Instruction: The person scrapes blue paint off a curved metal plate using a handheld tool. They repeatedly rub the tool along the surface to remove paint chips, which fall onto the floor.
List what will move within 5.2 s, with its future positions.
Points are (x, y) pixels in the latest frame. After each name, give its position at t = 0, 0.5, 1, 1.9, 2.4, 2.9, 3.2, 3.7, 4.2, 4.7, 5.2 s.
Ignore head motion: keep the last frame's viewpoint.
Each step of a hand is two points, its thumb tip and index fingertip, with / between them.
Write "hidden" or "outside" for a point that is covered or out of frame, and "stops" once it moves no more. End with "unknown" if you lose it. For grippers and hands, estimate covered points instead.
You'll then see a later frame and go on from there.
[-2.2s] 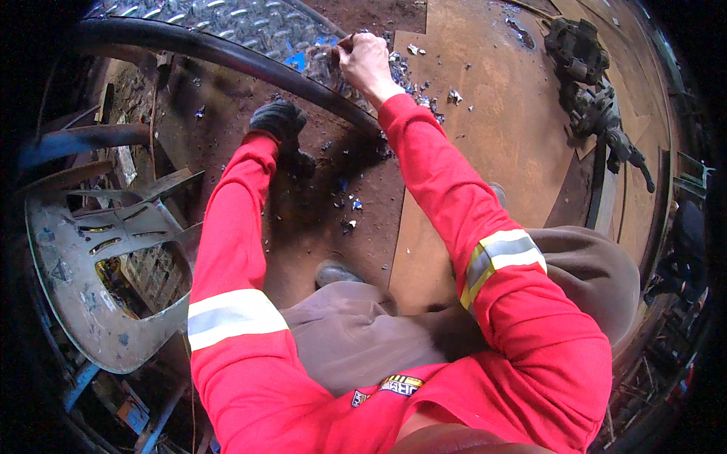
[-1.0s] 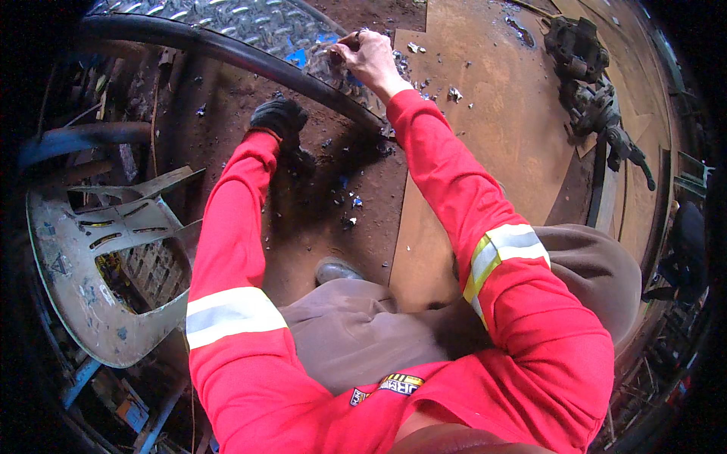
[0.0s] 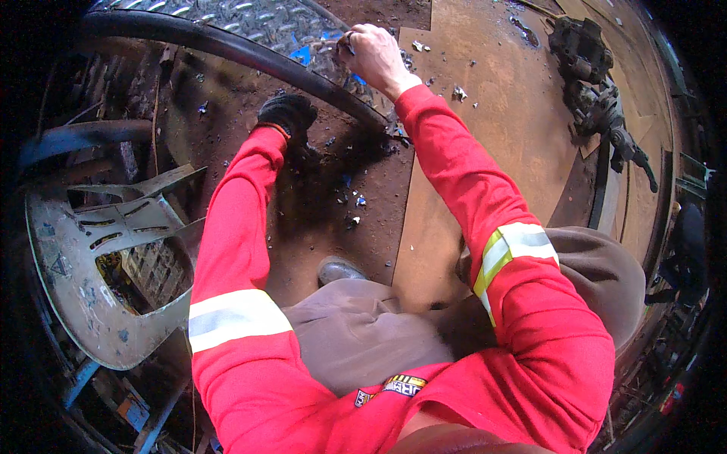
small handheld scraper: (344, 42) (375, 4) (344, 42) (349, 40) (347, 39) (346, 39) (343, 39) (350, 34) stops
left hand: (302, 130)/(309, 114) (299, 121)/(294, 118) (300, 135)/(301, 120) (308, 135)/(309, 118) (313, 137)/(311, 122) (322, 123)/(314, 117) (325, 125)/(317, 113) (344, 114)/(337, 104) (338, 102)/(331, 99) (337, 98)/(331, 97) (343, 92)/(341, 98)
right hand: (343, 52)/(348, 43) (361, 1)/(368, 8) (343, 45)/(338, 40) (343, 43)/(341, 38) (346, 43)/(341, 39) (346, 44)/(343, 37) (348, 44)/(342, 36) (337, 42)/(347, 37) (340, 41)/(343, 36) stops

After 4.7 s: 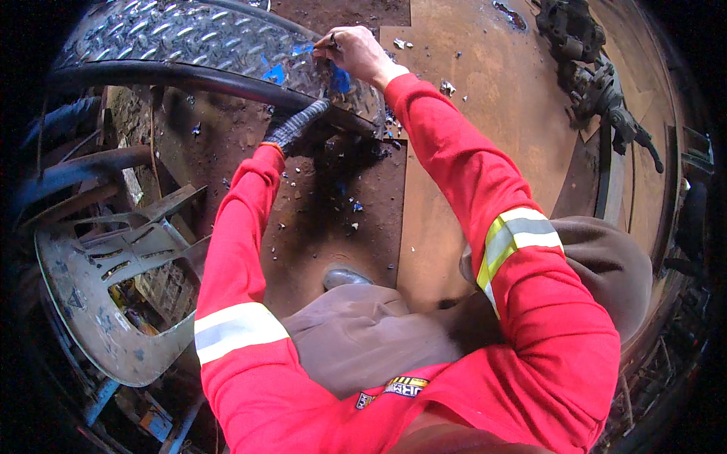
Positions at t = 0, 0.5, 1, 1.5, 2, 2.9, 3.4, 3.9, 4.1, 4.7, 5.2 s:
small handheld scraper: (325, 48) (324, 47) (324, 48) (324, 44) (320, 47) (315, 52) (315, 43) (349, 7) (325, 37) (321, 44) (323, 47)
right hand: (321, 53)/(317, 46) (320, 49)/(317, 45) (311, 55)/(320, 48) (313, 48)/(321, 44) (314, 46)/(320, 43) (320, 54)/(318, 48) (312, 55)/(313, 39) (336, 13)/(338, 11) (317, 49)/(318, 39) stops

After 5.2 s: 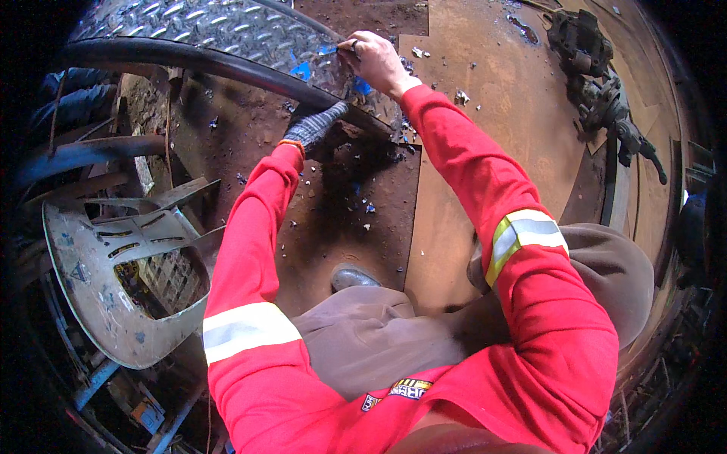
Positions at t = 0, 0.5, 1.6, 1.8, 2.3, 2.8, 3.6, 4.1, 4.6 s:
right hand: (343, 54)/(341, 47) (347, 0)/outside (337, 53)/(343, 50) stops

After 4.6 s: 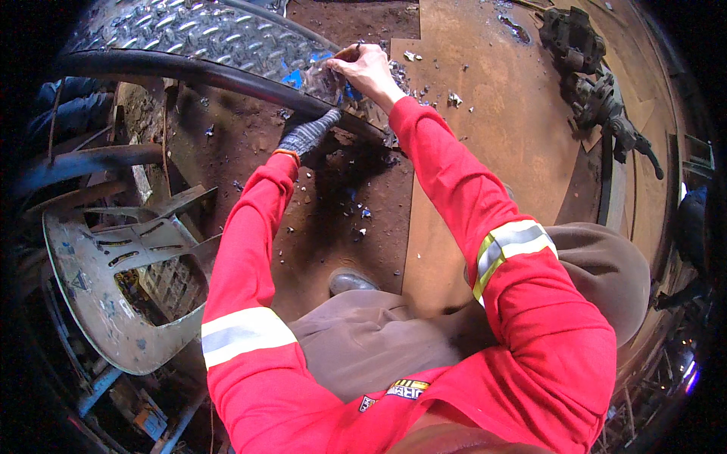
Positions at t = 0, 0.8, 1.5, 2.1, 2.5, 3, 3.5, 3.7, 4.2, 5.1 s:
small handheld scraper: (345, 54) (345, 56) (339, 67) (344, 64) (338, 56) (327, 47) (335, 50) (330, 51) (321, 55) (324, 50)
right hand: (333, 62)/(338, 60) (335, 63)/(337, 60) (326, 72)/(328, 68) (333, 70)/(340, 67) (338, 57)/(333, 50) (338, 52)/(327, 46) (342, 52)/(332, 46) (342, 52)/(328, 46) (312, 60)/(321, 56) (316, 58)/(330, 56)

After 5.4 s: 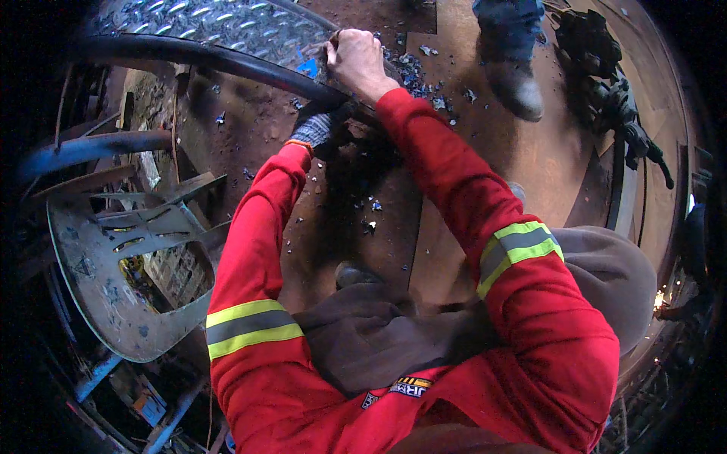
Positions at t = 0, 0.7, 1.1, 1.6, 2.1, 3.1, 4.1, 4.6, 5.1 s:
small handheld scraper: (332, 42) (336, 41) (338, 42) (340, 38) (340, 37) (348, 37) (340, 42) (341, 42) (346, 39)

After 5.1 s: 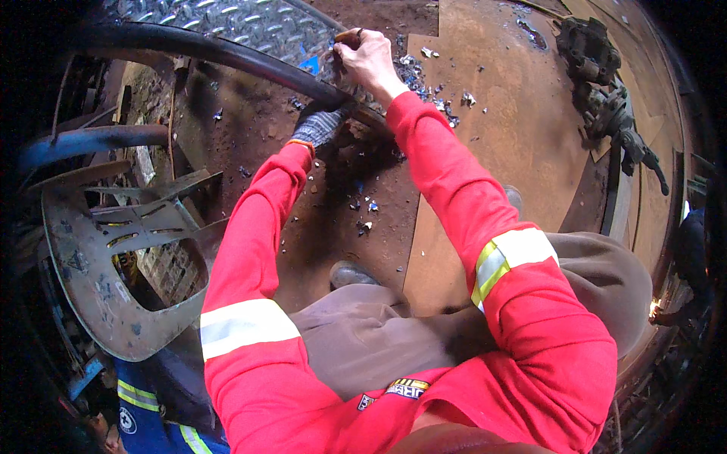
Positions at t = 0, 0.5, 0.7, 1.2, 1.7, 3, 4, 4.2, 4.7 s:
small handheld scraper: (345, 37) (334, 40) (331, 37) (335, 38) (364, 23) (322, 62) (326, 66) (318, 63) (328, 63)
left hand: (348, 106)/(343, 101) (353, 107)/(346, 107) (352, 109)/(344, 105) (352, 111)/(342, 106) (354, 109)/(345, 107) (341, 102)/(341, 90) (354, 115)/(348, 104) stops
right hand: (335, 44)/(337, 40) (332, 49)/(335, 41) (328, 48)/(335, 39) (330, 44)/(331, 37) (350, 31)/(360, 30) (315, 71)/(328, 70) (320, 74)/(328, 67) (317, 74)/(326, 68) (307, 67)/(315, 60)

